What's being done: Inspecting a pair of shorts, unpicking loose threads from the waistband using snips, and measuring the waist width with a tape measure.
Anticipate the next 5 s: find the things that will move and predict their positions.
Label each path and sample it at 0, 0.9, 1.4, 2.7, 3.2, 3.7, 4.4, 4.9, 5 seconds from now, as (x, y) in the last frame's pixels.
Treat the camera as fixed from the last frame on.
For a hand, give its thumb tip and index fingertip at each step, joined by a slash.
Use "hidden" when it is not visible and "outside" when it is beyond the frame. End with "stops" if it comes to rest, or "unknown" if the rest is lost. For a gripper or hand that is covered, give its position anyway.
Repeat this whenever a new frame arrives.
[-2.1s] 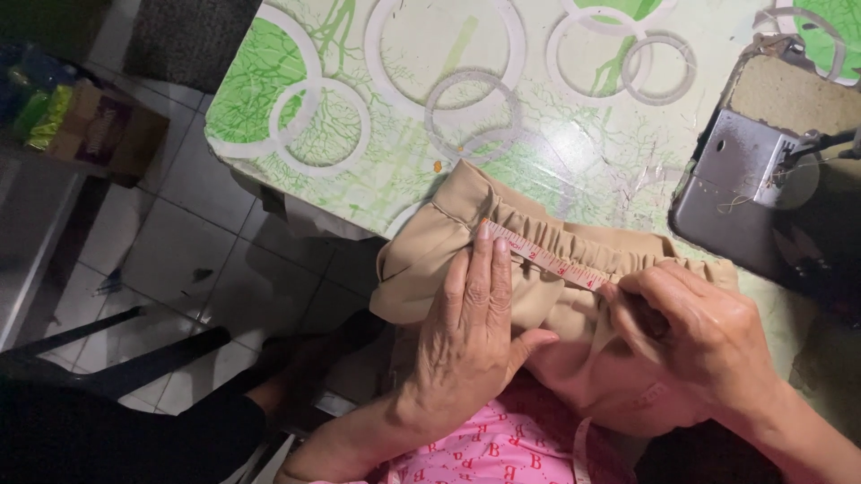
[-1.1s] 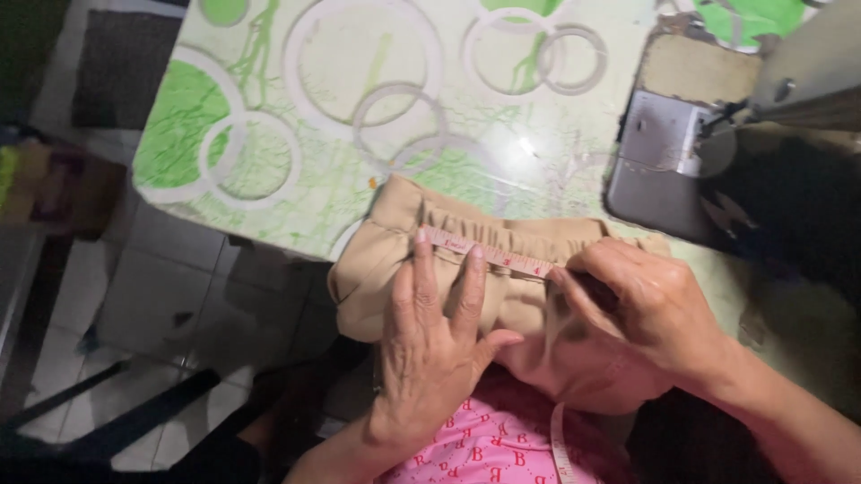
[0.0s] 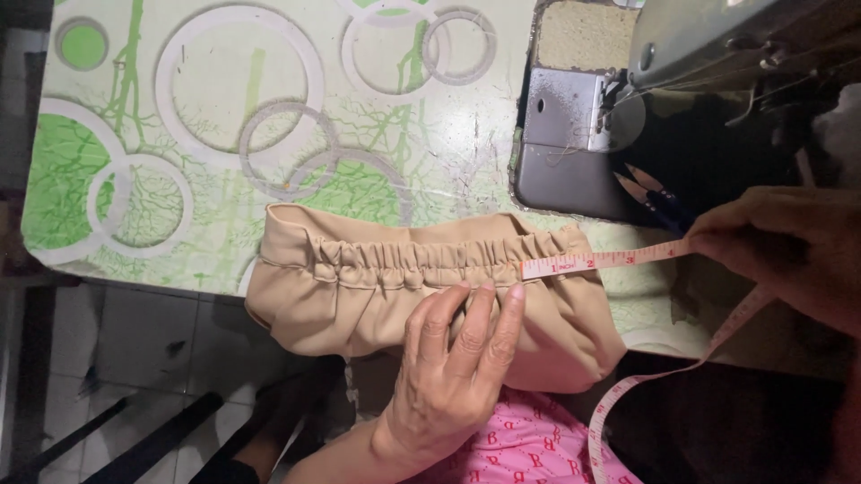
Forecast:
beige shorts: (430, 289) (430, 289) (428, 303) (478, 381) (436, 409) (98, 324) (313, 299) (310, 280) (306, 282)
pink tape measure: (646, 254) (624, 234) (642, 257) (612, 467) outside stops
left hand: (494, 328)/(516, 293) (520, 311)/(518, 267) (450, 325)/(472, 291) (344, 420)/(304, 403) outside unknown
right hand: (699, 240)/(692, 239) (662, 219)/(657, 218) (693, 245)/(686, 242) (625, 327)/(638, 331) (455, 323)/(452, 297) (565, 386)/(567, 377) (512, 214)/(536, 118) (466, 160)/(476, 160) (462, 162)/(473, 165)

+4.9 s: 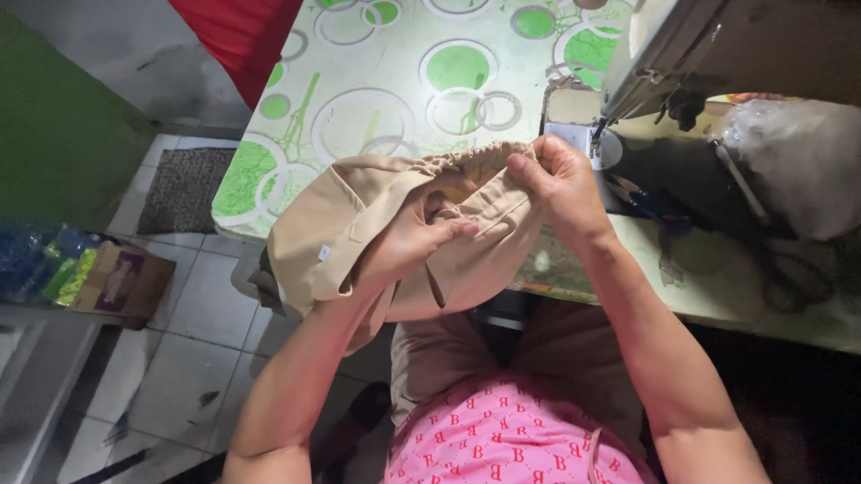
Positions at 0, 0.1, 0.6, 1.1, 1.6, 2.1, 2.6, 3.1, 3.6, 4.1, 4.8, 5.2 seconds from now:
beige shorts: (397, 235) (394, 235) (396, 241) (374, 242) (385, 284) (443, 340) (460, 356) (459, 370) (468, 372) (372, 353) (357, 172) (389, 175)
blue thread snips: (643, 202) (643, 202) (643, 202) (643, 202) (643, 202) (643, 202) (643, 202) (643, 202) (643, 202) (643, 202) (641, 184) (640, 173)
left hand: (483, 216)/(479, 166) (480, 216)/(476, 171) (483, 224)/(493, 200) (466, 188)/(494, 170) (424, 217)/(455, 166) (411, 295)/(411, 283) (479, 321)/(479, 291) (477, 334)/(477, 329) (483, 333)/(493, 331) (374, 308)/(380, 291) (485, 128)/(488, 124) (520, 132)/(514, 126)
right hand: (506, 156)/(511, 160) (504, 156)/(510, 162) (498, 167)/(507, 170) (502, 201)/(523, 152) (464, 266)/(475, 267) (498, 270)/(486, 250) (515, 304)/(507, 296) (515, 332)/(511, 312) (519, 319)/(515, 316) (424, 406)/(392, 298) (615, 179)/(605, 160) (640, 183)/(647, 176)

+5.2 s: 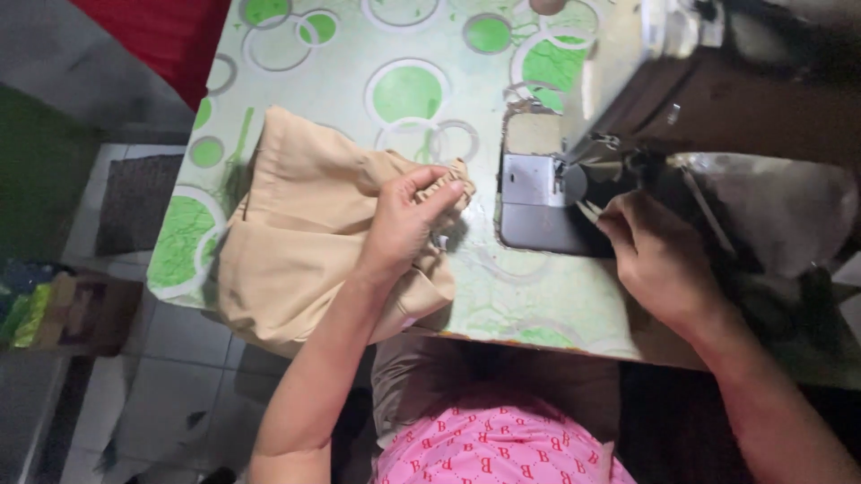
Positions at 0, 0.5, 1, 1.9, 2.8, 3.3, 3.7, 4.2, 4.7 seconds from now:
beige shorts: (330, 235) (328, 221) (329, 209) (334, 213) stops
blue thread snips: (597, 216) (487, 185) (484, 193) (479, 195) (486, 192) (483, 194) (481, 198) (486, 195) (479, 196)
left hand: (466, 184)/(461, 174) (459, 195)/(461, 186) (453, 189)/(462, 182) (455, 195)/(466, 191) stops
right hand: (598, 225)/(605, 218) (482, 195)/(482, 187) (480, 200)/(476, 197) (485, 204)/(482, 198) (485, 201)/(481, 196) (485, 201)/(477, 196) stops

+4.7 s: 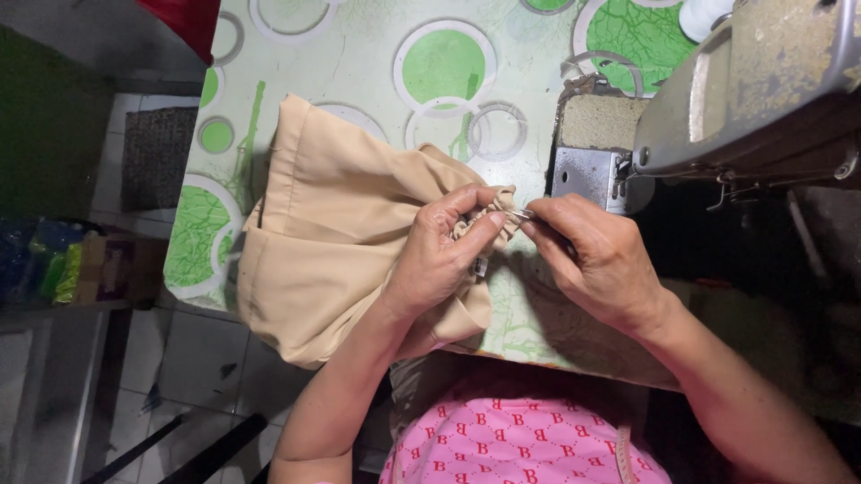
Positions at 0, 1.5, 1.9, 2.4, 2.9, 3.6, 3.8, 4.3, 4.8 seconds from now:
beige shorts: (361, 235) (363, 235) (364, 236) (363, 236) (362, 236) (365, 233) (363, 234) (362, 237) (331, 233)
blue thread snips: (527, 216) (530, 224) (528, 224) (528, 229) (537, 221) (563, 203) (568, 199) (564, 201) (584, 214)
left hand: (509, 213)/(518, 210) (507, 220)/(515, 221) (509, 222)/(514, 223) (508, 227)/(514, 230) (508, 219)/(512, 221) (517, 241)/(522, 239) (510, 241)/(517, 236) (509, 251)/(522, 238) (484, 222)/(489, 202)
right hand: (529, 221)/(520, 214) (536, 230)/(528, 224) (541, 230)/(532, 226) (528, 231)/(526, 238) (533, 229)/(531, 226) (530, 214)/(536, 200) (532, 212)/(542, 201) (530, 219)/(537, 209) (543, 219)/(548, 182)

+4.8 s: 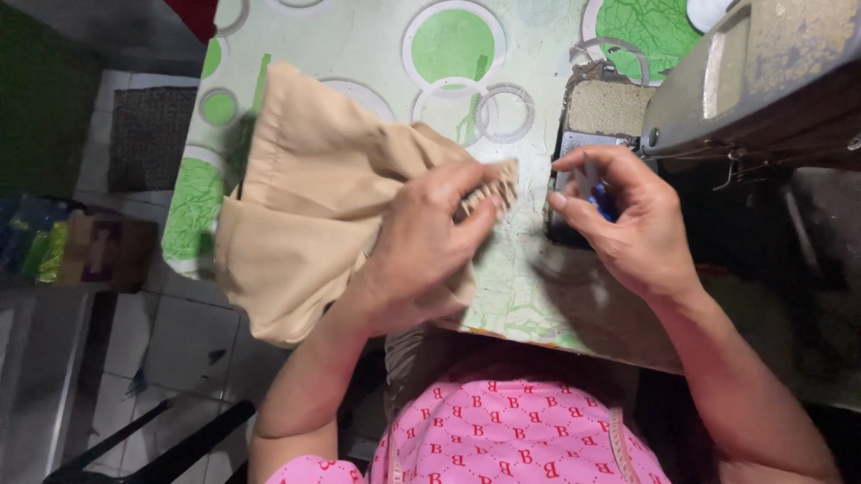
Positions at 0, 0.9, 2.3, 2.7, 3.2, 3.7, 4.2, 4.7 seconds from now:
beige shorts: (343, 202) (380, 325) (455, 295) (434, 358) (467, 306) (468, 292) (471, 277) (471, 278)
blue thread snips: (595, 192) (497, 217) (513, 68) (415, 132) (549, 175) (532, 229) stops
left hand: (497, 195)/(502, 176) (261, 133)/(280, 135) (375, 285)/(385, 269) (458, 288)/(454, 275) (495, 214)/(495, 217) (498, 222)/(498, 227) (499, 221)/(502, 225) (501, 223)/(505, 224)
right hand: (553, 197)/(560, 159) (452, 230)/(443, 145) (480, 92)/(476, 76) (386, 157)/(376, 143) (525, 195)/(537, 178) (529, 238)/(525, 227) stops

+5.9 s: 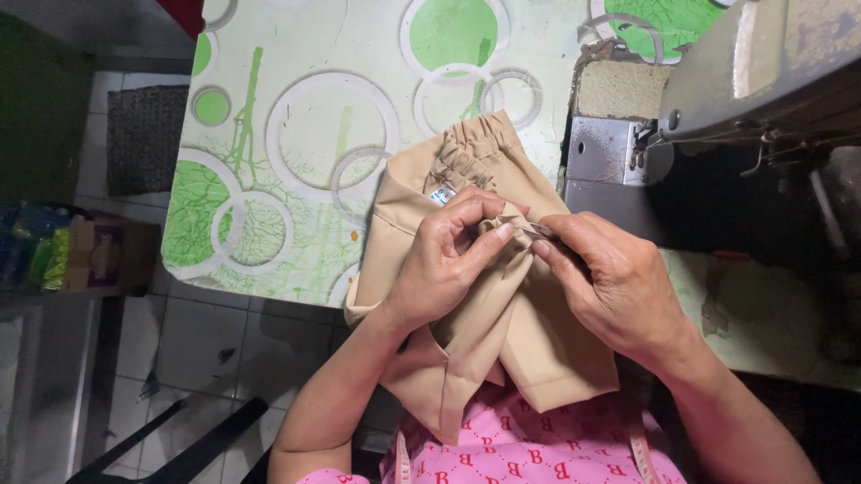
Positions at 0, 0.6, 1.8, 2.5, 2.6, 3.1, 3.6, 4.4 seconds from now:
right hand: (540, 239)/(534, 233) (534, 239)/(525, 232) (549, 247)/(545, 241) (536, 242)/(531, 242) (534, 241)/(532, 240) (540, 246)/(536, 244) (550, 251)/(553, 253) (544, 250)/(548, 256)

